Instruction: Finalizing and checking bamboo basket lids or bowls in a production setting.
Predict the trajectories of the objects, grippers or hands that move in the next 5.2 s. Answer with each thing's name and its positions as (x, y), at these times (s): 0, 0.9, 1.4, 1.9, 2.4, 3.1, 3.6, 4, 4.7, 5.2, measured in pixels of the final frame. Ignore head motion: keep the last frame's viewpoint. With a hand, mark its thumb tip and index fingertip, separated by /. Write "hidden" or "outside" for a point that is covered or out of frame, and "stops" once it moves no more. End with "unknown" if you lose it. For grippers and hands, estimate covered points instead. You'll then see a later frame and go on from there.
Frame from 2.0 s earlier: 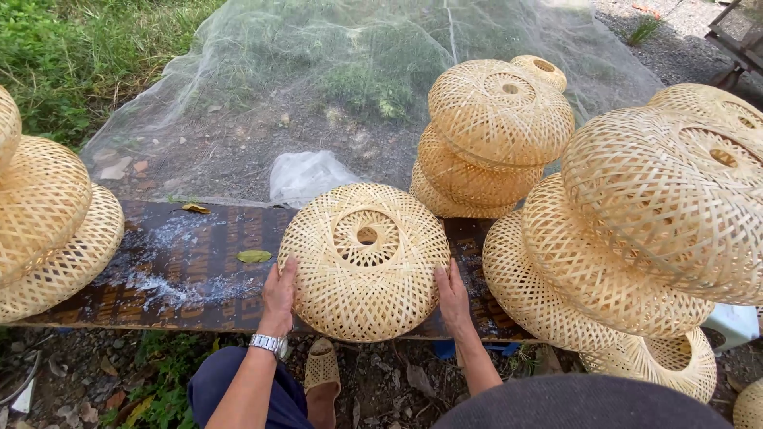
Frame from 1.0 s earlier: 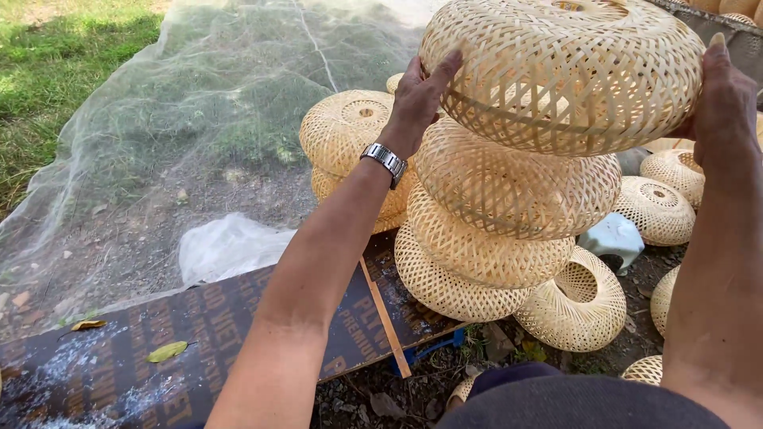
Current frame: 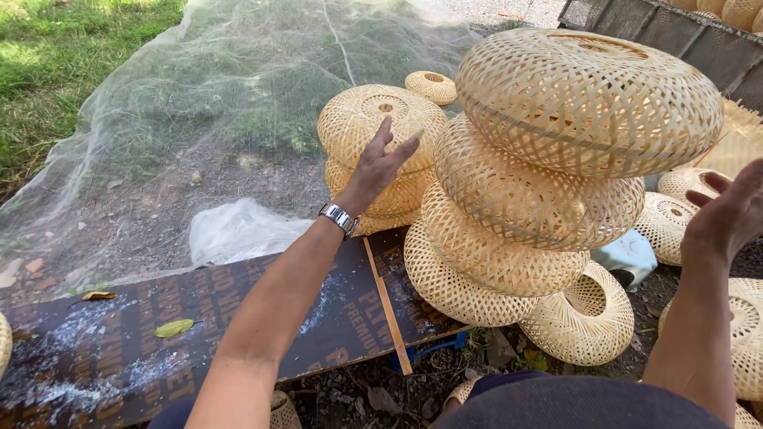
woven bamboo basket: hidden outside outside outside outside (260, 294) (259, 314) (261, 317) (256, 317) (244, 322)
flat bamboo measuring stick: (387, 305) (387, 305) (387, 305) (387, 305) (336, 295) (361, 309) (311, 252) (196, 251) (222, 267) (239, 259)
left hand: (413, 140)/(386, 117) outside outside outside (65, 285)/(1, 227) (259, 289)/(236, 269) (223, 341)/(177, 347) (205, 343)/(170, 349) (213, 343)/(178, 343) (192, 343)/(158, 353)

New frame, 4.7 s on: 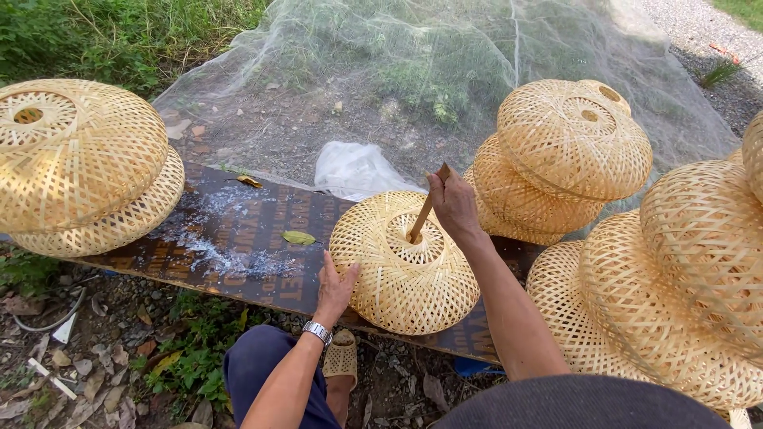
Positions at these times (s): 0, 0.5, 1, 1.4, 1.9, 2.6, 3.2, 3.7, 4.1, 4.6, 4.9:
woven bamboo basket: (405, 262) (397, 263) (391, 263) stops
flat bamboo measuring stick: (427, 209) (485, 214) (494, 279) (482, 300) (485, 279) stops
left hand: (357, 266)/(323, 251) (347, 259)/(305, 252) (372, 255)/(344, 225) (425, 271)/(400, 211) (424, 276)/(396, 212) (422, 276)/(411, 222) (419, 277)/(413, 228) (417, 279)/(411, 233) (413, 281)/(408, 230) stops
right hand: (430, 175)/(437, 179) (519, 199)/(512, 200) (496, 324)/(495, 306) (488, 348)/(476, 327) (421, 246)/(440, 226) (418, 247)/(433, 228) (415, 249)/(425, 230) (411, 252)/(420, 232) (401, 247)/(411, 227) (400, 255)/(419, 235) (405, 263)/(430, 245)

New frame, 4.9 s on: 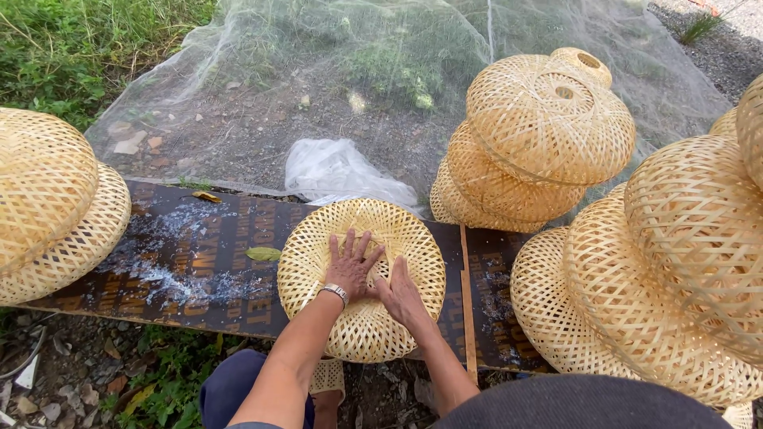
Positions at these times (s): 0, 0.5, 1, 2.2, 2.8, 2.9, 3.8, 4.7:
left hand: (383, 296)/(382, 248) (387, 300)/(381, 246) (385, 298)/(381, 245) (378, 299)/(375, 243) (311, 291)/(345, 251) (293, 270)/(337, 242) (384, 311)/(377, 251) (382, 316)/(376, 254)
right hand: (377, 282)/(404, 258) (383, 273)/(412, 257) (374, 313)/(390, 297) (321, 335)/(323, 310) (302, 268)/(315, 266) (300, 269)/(314, 270) (336, 235)/(344, 233) (374, 270)/(392, 247)

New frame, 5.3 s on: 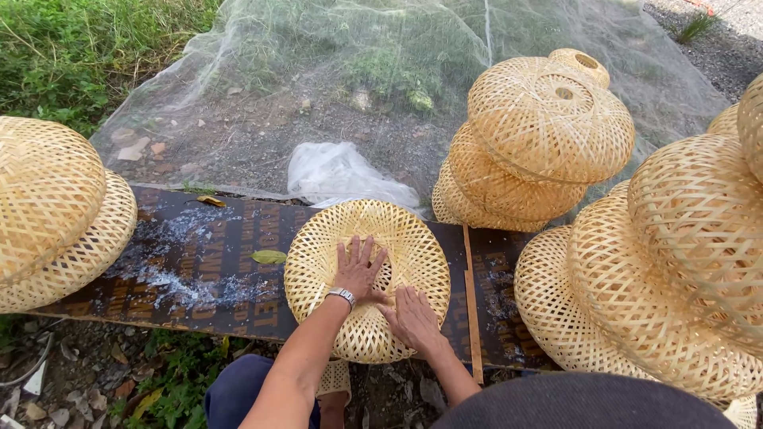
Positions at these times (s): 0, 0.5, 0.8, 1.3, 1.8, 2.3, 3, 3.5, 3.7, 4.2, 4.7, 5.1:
left hand: (390, 308)/(385, 252) (389, 306)/(383, 249) (390, 306)/(383, 249) (387, 302)/(379, 249) (386, 283)/(385, 253) (394, 309)/(379, 255) (394, 307)/(385, 251) (402, 304)/(393, 245) (400, 293)/(386, 236) (336, 264)/(296, 248) (319, 260)/(282, 252) (398, 337)/(379, 278)
right hand: (381, 310)/(401, 292) (343, 350)/(358, 335) (329, 361)/(345, 317) (350, 254)/(342, 255) (288, 282)/(302, 273) (332, 242)/(345, 232) (385, 254)/(392, 234) (419, 274)/(437, 251) (422, 272)/(439, 250) (421, 272)/(437, 251) (467, 327)/(481, 319) (479, 380)/(492, 354)

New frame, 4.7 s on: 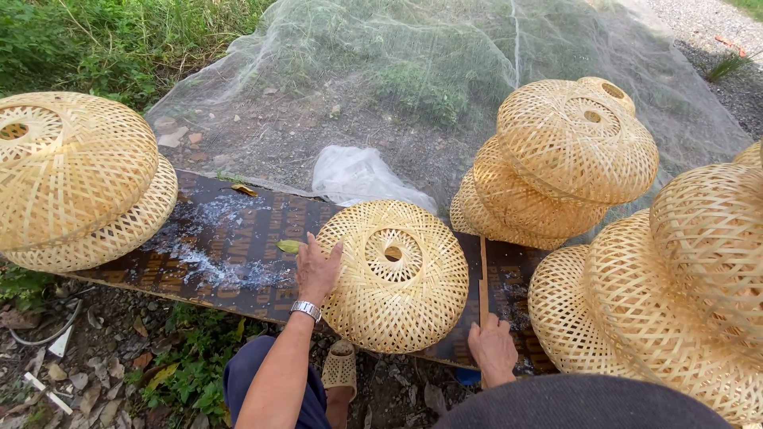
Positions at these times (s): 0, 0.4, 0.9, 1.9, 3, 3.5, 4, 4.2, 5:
woven bamboo basket: (391, 275) (387, 276) (387, 281) (381, 290) (381, 284) stops
flat bamboo measuring stick: (484, 292) (479, 302) (503, 301) (478, 231) (398, 233) stops
left hand: (342, 243)/(307, 232) (412, 322)/(400, 264) (405, 366)/(410, 297) (402, 342)/(381, 301) (342, 299)/(302, 287) stops
right hand: (475, 323)/(490, 318) (481, 377)/(496, 354) (517, 343)/(523, 331) (569, 174)/(570, 173) (411, 204)/(405, 178) (407, 204)/(405, 179) (392, 201)/(405, 201) (389, 202)/(402, 203) (408, 194)/(412, 182)

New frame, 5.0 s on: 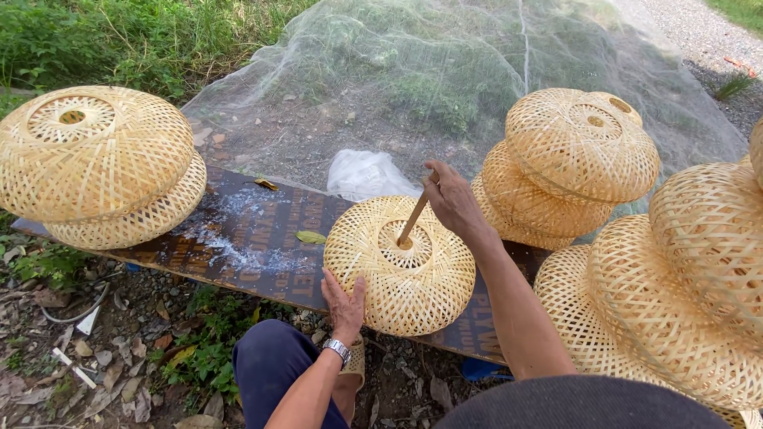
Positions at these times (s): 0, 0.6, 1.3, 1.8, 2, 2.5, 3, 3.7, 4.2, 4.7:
woven bamboo basket: (399, 265) (400, 270) (403, 271) (405, 270) (405, 271) (395, 266) (286, 217) (272, 212) stops
woven bamboo basket: (91, 154) (91, 154) (91, 154) (91, 154) (91, 154) (91, 154) (91, 154) (102, 155) (119, 158) (119, 116)
flat bamboo measuring stick: (416, 211) (429, 219) (537, 251) (552, 283) (552, 283) (493, 262) (354, 219) (478, 266) (497, 289) (480, 275)
left hand: (362, 279)/(322, 268) (383, 287)/(346, 256) (433, 350)/(421, 278) (386, 283)/(330, 262) (361, 295)/(319, 304) (354, 284)/(324, 296) (223, 243)/(216, 263) (174, 157)/(111, 126) (161, 171)/(109, 114) (169, 172)/(122, 83)
right hand: (427, 177)/(431, 168) (438, 189)/(440, 185) (575, 269)/(580, 260) (583, 308)/(585, 298) (586, 307)/(590, 297) (523, 279)/(527, 269) (366, 248)/(366, 238) (510, 271)/(508, 265) (552, 306)/(549, 303) (523, 298)/(526, 285)

